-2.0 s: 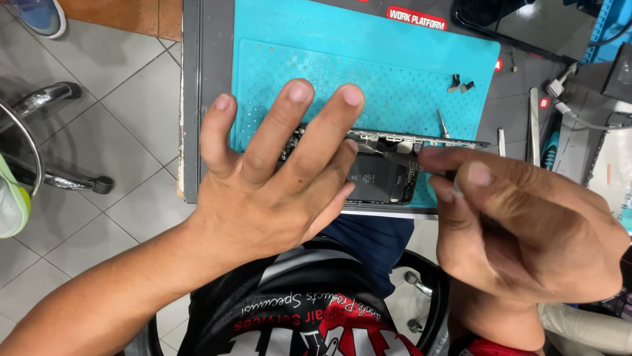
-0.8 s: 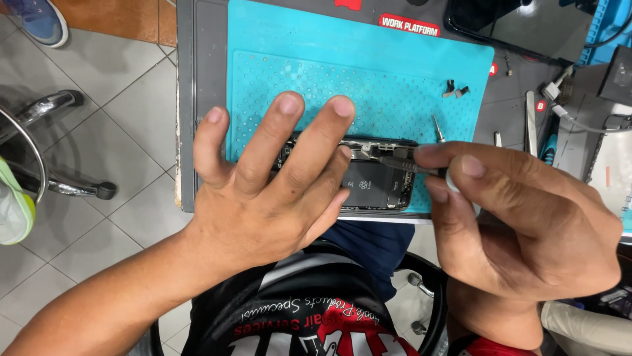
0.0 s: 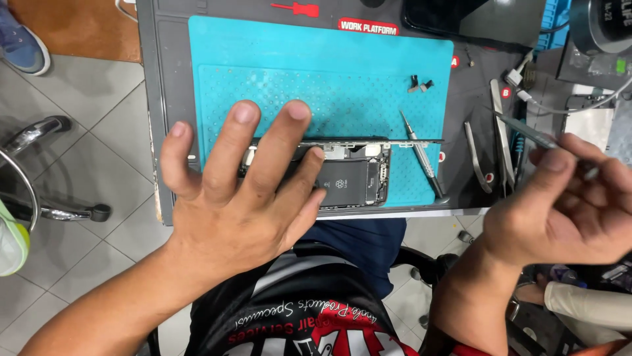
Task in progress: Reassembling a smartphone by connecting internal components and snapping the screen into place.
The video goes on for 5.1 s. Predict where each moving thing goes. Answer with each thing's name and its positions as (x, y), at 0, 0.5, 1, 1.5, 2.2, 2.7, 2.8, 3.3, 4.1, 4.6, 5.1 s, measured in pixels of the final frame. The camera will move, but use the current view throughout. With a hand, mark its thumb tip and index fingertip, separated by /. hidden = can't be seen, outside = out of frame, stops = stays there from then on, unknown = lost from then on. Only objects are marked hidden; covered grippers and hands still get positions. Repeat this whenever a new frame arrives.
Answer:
grey precision screwdriver: (541, 139) (533, 131) (542, 192) (402, 197) (388, 194) (387, 194) (385, 194) (383, 196) (398, 182) (389, 178) (386, 180)
left hand: (322, 191)/(308, 154) (317, 186)/(309, 156) (303, 170)/(307, 157) (302, 163)/(302, 149) (303, 162)/(305, 145) (307, 162)/(307, 141) (307, 162)/(307, 144) (309, 161)/(306, 149) (307, 161)/(306, 144) (306, 158)/(308, 136) (306, 158)/(309, 137)
right hand: (573, 155)/(594, 161) (564, 148)/(594, 156) (567, 208)/(576, 206) (440, 211)/(486, 206) (421, 207)/(468, 199) (420, 209)/(470, 199) (418, 210)/(469, 199) (416, 208)/(467, 201) (427, 198)/(478, 204) (416, 193)/(464, 200) (416, 190)/(460, 201)

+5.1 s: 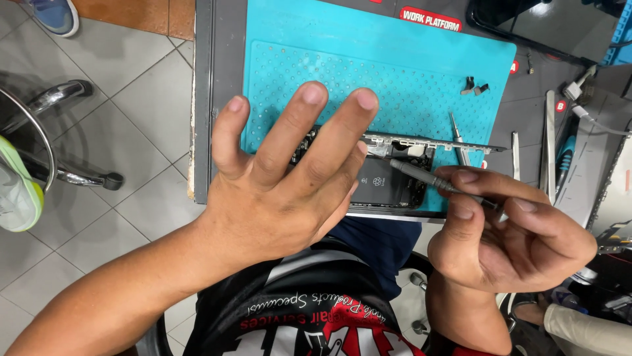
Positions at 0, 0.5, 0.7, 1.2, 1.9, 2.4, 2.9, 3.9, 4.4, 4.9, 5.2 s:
grey precision screwdriver: (438, 183) (438, 183) (433, 183) (410, 172) (412, 169) (409, 167) (411, 168) (608, 155) (612, 180) (463, 211) (445, 199)
smartphone screen panel: (407, 139) (406, 139) (407, 139) (401, 139) (400, 136) (395, 139) (386, 137) (415, 125) (403, 123) stops
left hand: (357, 150)/(361, 128) (354, 150)/(363, 124) (355, 149)/(362, 125) (360, 151)/(353, 142) (361, 152)/(358, 135) (347, 165)/(360, 158) (320, 153)/(329, 142) (321, 129)/(346, 107) (337, 150)/(354, 153) (354, 168)/(354, 160) (357, 173)/(356, 165)
right hand: (471, 197)/(523, 214) (472, 198)/(523, 214) (461, 198)/(511, 213) (404, 187)/(457, 190) (420, 187)/(456, 181) (441, 173)/(457, 177) (447, 170)/(450, 172) (620, 171)/outside outside (499, 236)/(558, 254) (479, 225)/(538, 231)

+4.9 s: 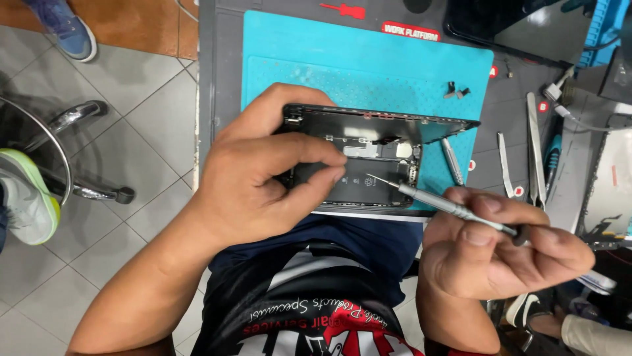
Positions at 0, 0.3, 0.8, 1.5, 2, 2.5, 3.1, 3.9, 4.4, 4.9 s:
grey precision screwdriver: (448, 207) (430, 196) (430, 196) (425, 200) (424, 200) (425, 174) (410, 163) (383, 163) (370, 160) (373, 161)
smartphone screen panel: (380, 124) (378, 125) (379, 124) (381, 124) (380, 125) (379, 122) (377, 122) (367, 121) (360, 120) (359, 121)
smartphone body with battery: (354, 180) (350, 180) (351, 178) (352, 177) (352, 178) (345, 177) (342, 176) (332, 175) stops
left hand: (340, 166)/(340, 159) (342, 170)/(340, 163) (339, 165)/(342, 163) (339, 162)/(343, 163) (340, 167)/(344, 153) (313, 158)/(336, 158) (293, 152)/(330, 152) (289, 153)/(312, 126) stops
right hand: (482, 229)/(538, 244) (462, 219)/(517, 222) (460, 217)/(514, 225) (452, 219)/(510, 229) (450, 222)/(510, 231) (450, 184)/(512, 196) (436, 173)/(492, 178) (400, 183)/(433, 182) (377, 173)/(403, 169) (383, 169)/(405, 167)

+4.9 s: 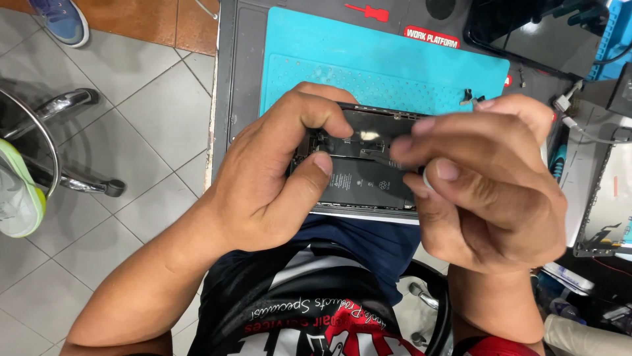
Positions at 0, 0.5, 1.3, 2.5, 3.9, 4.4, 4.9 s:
grey precision screwdriver: (407, 168) (399, 171) (589, 230) (528, 157) (518, 143) stops
smartphone screen panel: (393, 127) (396, 129) (403, 146) (416, 148) (395, 150) (397, 151) (400, 152)
smartphone body with battery: (359, 181) (358, 182) (375, 178) (402, 184) (369, 187) (371, 187) (376, 185)
left hand: (318, 158)/(339, 132) (316, 159)/(338, 133) (343, 151)/(349, 102) (350, 145)/(356, 134) (314, 203)/(309, 152) (282, 192)/(308, 154) (292, 175)/(310, 153)
right hand: (416, 176)/(443, 176) (402, 183)/(430, 177) outside/(599, 223) (524, 175)/(524, 185) (481, 166)/(476, 140) stops

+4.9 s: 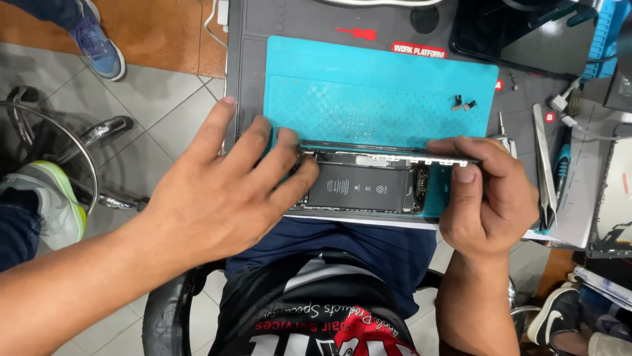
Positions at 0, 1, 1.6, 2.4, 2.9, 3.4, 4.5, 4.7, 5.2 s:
smartphone screen panel: (389, 155) (387, 154) (386, 154) (386, 154) (384, 156) (378, 160) (383, 171) (382, 168) (382, 154)
smartphone body with battery: (359, 184) (359, 186) (358, 187) (359, 186) (358, 189) (359, 189) (362, 197) (362, 197) (359, 190)
left hand: (286, 179)/(303, 159) (280, 197)/(302, 163) (262, 221)/(298, 183) (265, 232)/(305, 192) (244, 204)/(276, 164) (297, 180)/(308, 128) (301, 187)/(310, 155) (301, 177)/(308, 151) (301, 153)/(312, 133)
right hand: (465, 167)/(459, 143) (465, 165)/(461, 141) (466, 165)/(460, 141) (466, 167)/(461, 143) (463, 171)/(459, 144) (466, 183)/(449, 158) (470, 213)/(445, 157) (466, 202)/(441, 155) (404, 174)/(455, 135)

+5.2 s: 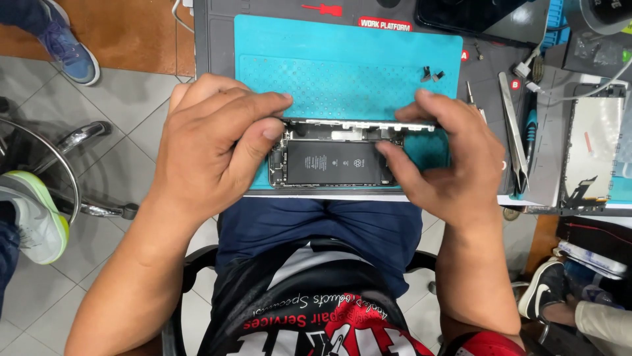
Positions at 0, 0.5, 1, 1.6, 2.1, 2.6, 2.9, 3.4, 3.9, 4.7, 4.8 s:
smartphone screen panel: (355, 124) (354, 121) (353, 131) (348, 135) (346, 138) (346, 137) (341, 143) (338, 152) stops
smartphone body with battery: (336, 160) (334, 159) (333, 162) (332, 166) (333, 168) (333, 169) (330, 175) (333, 188) stops
left hand: (275, 124)/(286, 107) (274, 123)/(288, 105) (281, 140)/(291, 125) (279, 152)/(290, 132) (280, 153)/(288, 133) (280, 152)/(289, 132) (282, 167)/(288, 136) (281, 187)/(285, 141) (285, 191)/(285, 144) (282, 187)/(282, 144) (281, 186)/(283, 146)
right hand: (380, 145)/(423, 99) (370, 130)/(406, 102) (379, 129)/(405, 129) (383, 142)/(402, 129) (383, 141)/(399, 125) (394, 142)/(397, 130) (380, 160)/(396, 139) (388, 175)/(388, 146) (384, 190)/(391, 151) (387, 197)/(394, 150) (386, 195)/(392, 153)

